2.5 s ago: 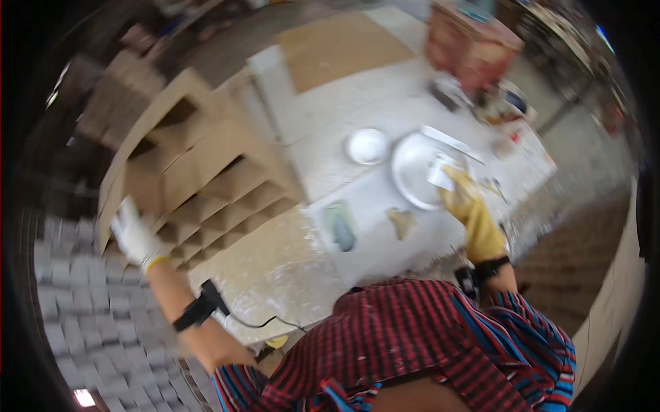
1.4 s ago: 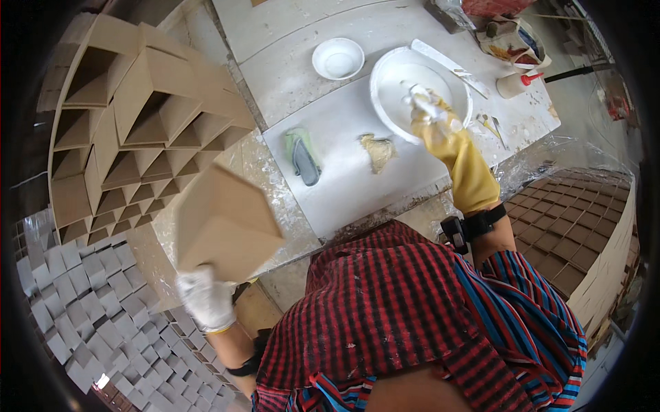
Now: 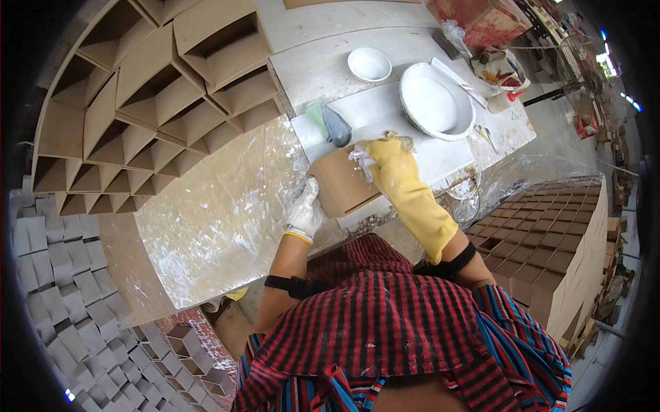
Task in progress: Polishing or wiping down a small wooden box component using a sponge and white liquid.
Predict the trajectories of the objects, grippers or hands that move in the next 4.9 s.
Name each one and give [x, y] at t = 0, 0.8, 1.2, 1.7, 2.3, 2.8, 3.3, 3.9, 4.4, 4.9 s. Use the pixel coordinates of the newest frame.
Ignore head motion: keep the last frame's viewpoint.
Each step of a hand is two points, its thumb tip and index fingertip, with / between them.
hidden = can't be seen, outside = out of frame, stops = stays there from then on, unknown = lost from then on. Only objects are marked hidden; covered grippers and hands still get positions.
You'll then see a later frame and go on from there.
small white-soaked applicator pad: [361, 160] [339, 179] [344, 203] hidden hidden hidden hidden hidden [320, 182] [342, 188]
right hand: [366, 160]/[363, 148] [342, 189]/[335, 179] [351, 199]/[338, 196] [398, 190]/[389, 186] [394, 164]/[392, 160] [379, 150]/[377, 142] [343, 165]/[339, 153] [336, 164]/[333, 149] [342, 194]/[328, 186] [359, 208]/[341, 199]

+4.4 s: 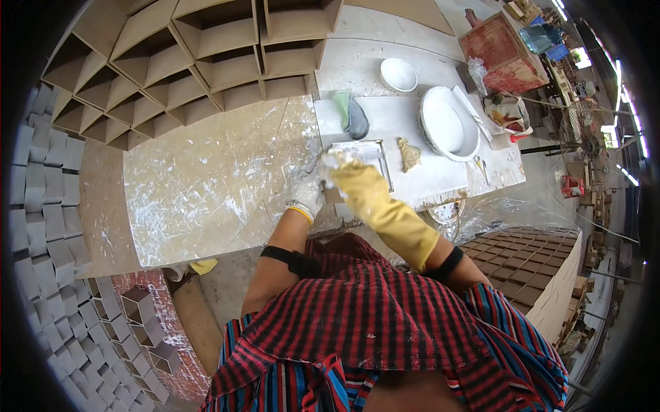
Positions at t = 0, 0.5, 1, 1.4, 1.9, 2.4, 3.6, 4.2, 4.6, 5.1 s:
small white-soaked applicator pad: [330, 165] [348, 177] [355, 193] [360, 194] [368, 150] [368, 150] [357, 148] [360, 141] [382, 143] [400, 157]
left hand: [324, 162]/[325, 153] [325, 160]/[327, 153] [325, 159]/[329, 154] [325, 159]/[328, 152] [325, 160]/[326, 154] [324, 161]/[320, 153] [326, 160]/[325, 154] [320, 155]/[321, 153] [324, 150]/[324, 147] [337, 145]/[329, 141]
right hand: [348, 182]/[336, 170] [361, 199]/[345, 187] [360, 193]/[349, 172] [370, 202]/[357, 184] [383, 143]/[370, 135] [376, 150]/[373, 137] [359, 153]/[357, 141] [362, 148]/[363, 132] [385, 148]/[385, 137] [404, 161]/[395, 145]

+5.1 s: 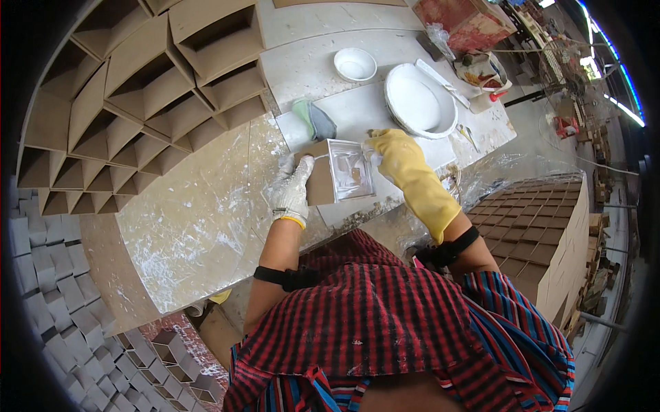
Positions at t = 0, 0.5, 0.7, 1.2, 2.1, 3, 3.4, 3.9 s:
small white-soaked applicator pad: [373, 152] [378, 173] [389, 168] [382, 151] [380, 157] [386, 201] [378, 211] [372, 192]
left hand: [307, 158]/[300, 154] [319, 155]/[306, 151] [322, 153]/[307, 150] [338, 153]/[325, 144] [329, 154]/[319, 144] [315, 157]/[309, 149] [307, 159]/[303, 150] [303, 161]/[300, 151]
right hand: [379, 156]/[365, 142] [382, 167]/[378, 155] [387, 167]/[378, 150] [384, 148]/[385, 142] [377, 151]/[373, 143] [381, 194]/[372, 191] [371, 196]/[361, 190] [362, 185]/[350, 181]

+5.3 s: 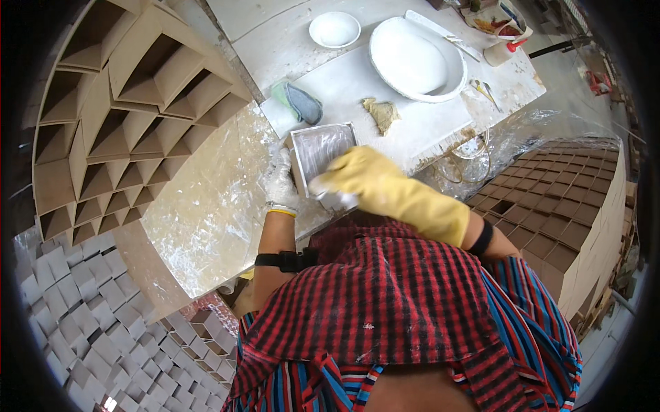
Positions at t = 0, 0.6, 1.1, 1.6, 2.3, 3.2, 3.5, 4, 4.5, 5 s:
small open brown wooden box: [321, 158] [324, 160] [297, 160] [298, 150] [345, 144] [340, 136] [340, 139] [342, 138] [345, 149] [343, 137]
small white-soaked applicator pad: [341, 199] [381, 197] [397, 139] [385, 111] [375, 120] [361, 174] [385, 169] [361, 178] [325, 140] [315, 103]
left hand: [285, 148]/[291, 138] [282, 153]/[290, 145] [259, 160]/[273, 143] [251, 151]/[253, 138] [336, 170]/[315, 130] [343, 174]/[315, 129] [336, 175]/[315, 131] [342, 172]/[309, 138] [342, 172]/[320, 141] [345, 164]/[314, 137]
right hand: [340, 184]/[330, 188] [379, 187]/[372, 187] [392, 139]/[384, 129] [379, 107]/[374, 102] [366, 117]/[367, 113] [355, 172]/[346, 162] [383, 166]/[379, 162] [358, 168]/[346, 168] [320, 148]/[312, 143] [321, 110]/[311, 112]

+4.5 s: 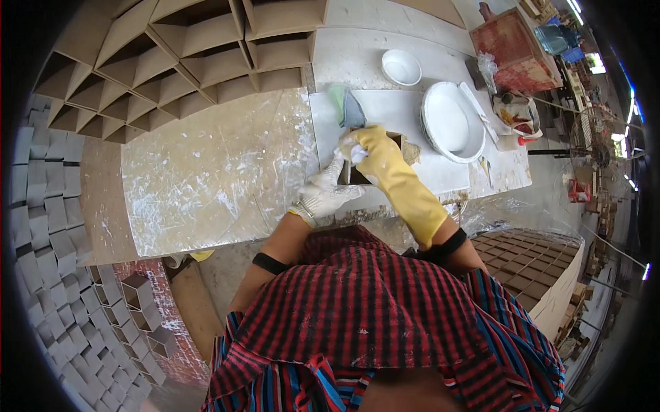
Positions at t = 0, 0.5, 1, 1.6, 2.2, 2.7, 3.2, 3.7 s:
small white-soaked applicator pad: [356, 152] [364, 116] [352, 123] [359, 130] [399, 168] [394, 197] [403, 100] [396, 63]
left hand: [352, 188]/[341, 152] [361, 181]/[337, 146] [356, 162]/[336, 133] [352, 164]/[333, 133] [348, 164]/[329, 133] [349, 162]/[331, 132] [346, 167]/[330, 135] [344, 172]/[329, 141]
right hand: [349, 157]/[343, 150] [366, 125]/[357, 123] [357, 124]/[348, 122] [370, 125]/[366, 121] [392, 166]/[397, 167] [394, 189]/[394, 184] [404, 101]/[404, 95] [400, 59]/[401, 49]

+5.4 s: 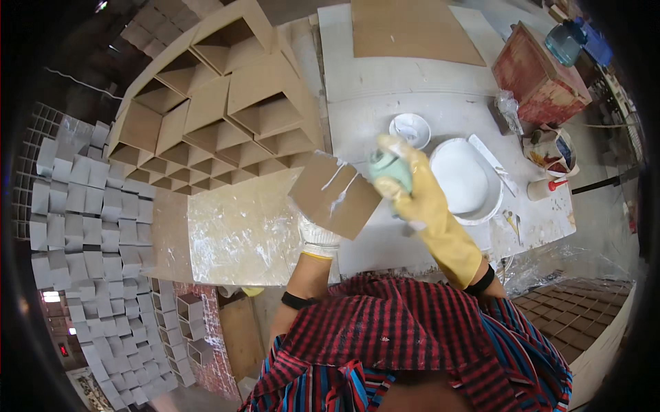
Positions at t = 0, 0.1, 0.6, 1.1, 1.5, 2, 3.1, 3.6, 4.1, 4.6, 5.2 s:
small open brown wooden box: [334, 196] [319, 177] [317, 168] [299, 167] [321, 162] [326, 152] [350, 164] [355, 185] [346, 201] [346, 214] [344, 217]
green and gray sponge cloth: [390, 172] [339, 197] [303, 146] [227, 234] [284, 167] [344, 150] [338, 146] [327, 150] [297, 224] [286, 240] [274, 233]
left hand: [350, 192]/[345, 173] [352, 179]/[348, 161] [299, 160]/[317, 144] [275, 180]/[288, 184] [281, 166]/[301, 144] [290, 148]/[314, 125] [303, 141]/[338, 131] [299, 156]/[342, 150] [307, 154]/[348, 153] [307, 167]/[343, 164] [306, 169]/[340, 163]
right hand: [379, 183]/[387, 140] [344, 200]/[338, 157] [310, 161]/[288, 130] [267, 203]/[252, 180] [317, 151]/[301, 105] [335, 165]/[332, 128] [346, 148]/[339, 106] [331, 156]/[318, 115] [319, 213]/[288, 179] [311, 216]/[287, 188] [299, 209]/[270, 188]

